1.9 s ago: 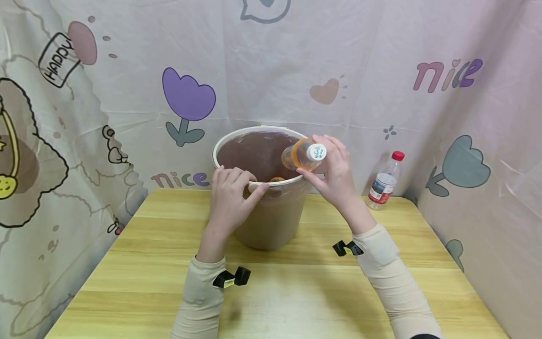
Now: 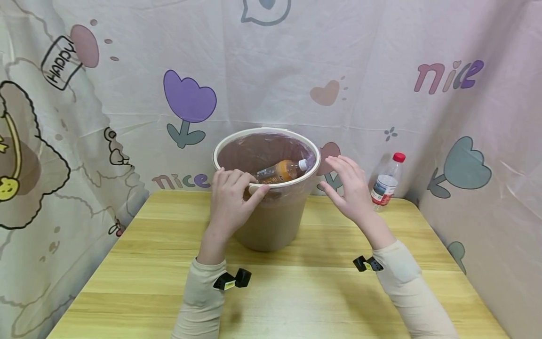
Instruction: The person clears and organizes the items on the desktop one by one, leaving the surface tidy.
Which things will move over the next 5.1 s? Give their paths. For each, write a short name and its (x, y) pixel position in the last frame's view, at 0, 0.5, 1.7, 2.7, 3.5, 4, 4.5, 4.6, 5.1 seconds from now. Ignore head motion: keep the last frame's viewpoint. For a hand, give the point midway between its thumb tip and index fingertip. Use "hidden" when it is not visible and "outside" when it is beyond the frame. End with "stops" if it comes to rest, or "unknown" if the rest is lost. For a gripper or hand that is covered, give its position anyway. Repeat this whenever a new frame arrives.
right hand: (320, 171) (338, 178) (378, 184) (396, 174) (392, 168) (390, 169) (386, 172) (384, 173) (377, 178)

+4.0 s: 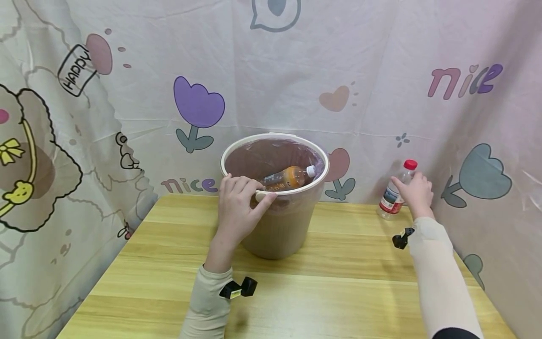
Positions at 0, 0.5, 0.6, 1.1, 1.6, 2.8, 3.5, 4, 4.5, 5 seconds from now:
clear water bottle with red cap: (395, 191) (394, 192) (394, 192) (389, 194) (384, 197) (372, 192) (364, 183) (346, 170) (332, 158) (311, 167)
right hand: (402, 176) (397, 179) (395, 180) (388, 185) (384, 189) (368, 186) (362, 178) (346, 172) (327, 164) (312, 169)

